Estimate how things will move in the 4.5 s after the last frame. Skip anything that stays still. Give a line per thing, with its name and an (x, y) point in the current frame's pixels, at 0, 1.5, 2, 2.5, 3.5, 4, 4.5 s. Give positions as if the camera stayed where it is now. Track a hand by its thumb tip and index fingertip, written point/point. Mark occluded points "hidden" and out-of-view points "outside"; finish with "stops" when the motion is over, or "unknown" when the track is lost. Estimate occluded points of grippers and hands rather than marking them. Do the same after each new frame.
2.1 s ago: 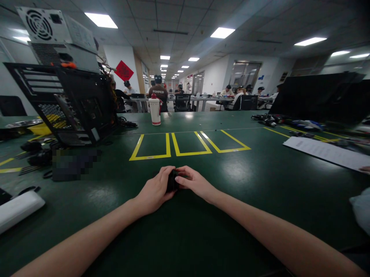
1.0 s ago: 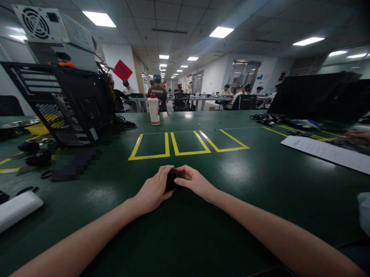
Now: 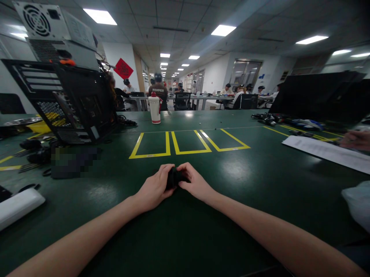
black computer mouse: (174, 178) outside (35, 276) (10, 258) (171, 165) (167, 174) (169, 175)
right hand: (181, 183)/(178, 171) outside/(87, 256) (147, 265)/(155, 215) (182, 237)/(180, 213) (174, 164)/(173, 160) (172, 180)/(170, 168) (173, 177)/(174, 169)

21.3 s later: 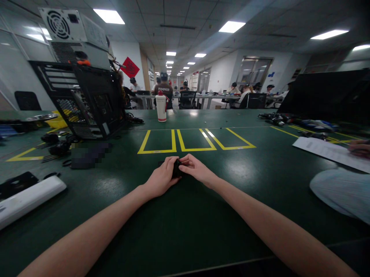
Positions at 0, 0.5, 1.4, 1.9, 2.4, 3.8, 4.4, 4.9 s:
right hand: (180, 168)/(180, 162) (180, 173)/(180, 163) (180, 170)/(179, 162) (181, 167)/(180, 162) (181, 169)/(180, 162) (181, 170)/(179, 161) (181, 173)/(180, 162) (181, 180)/(179, 162)

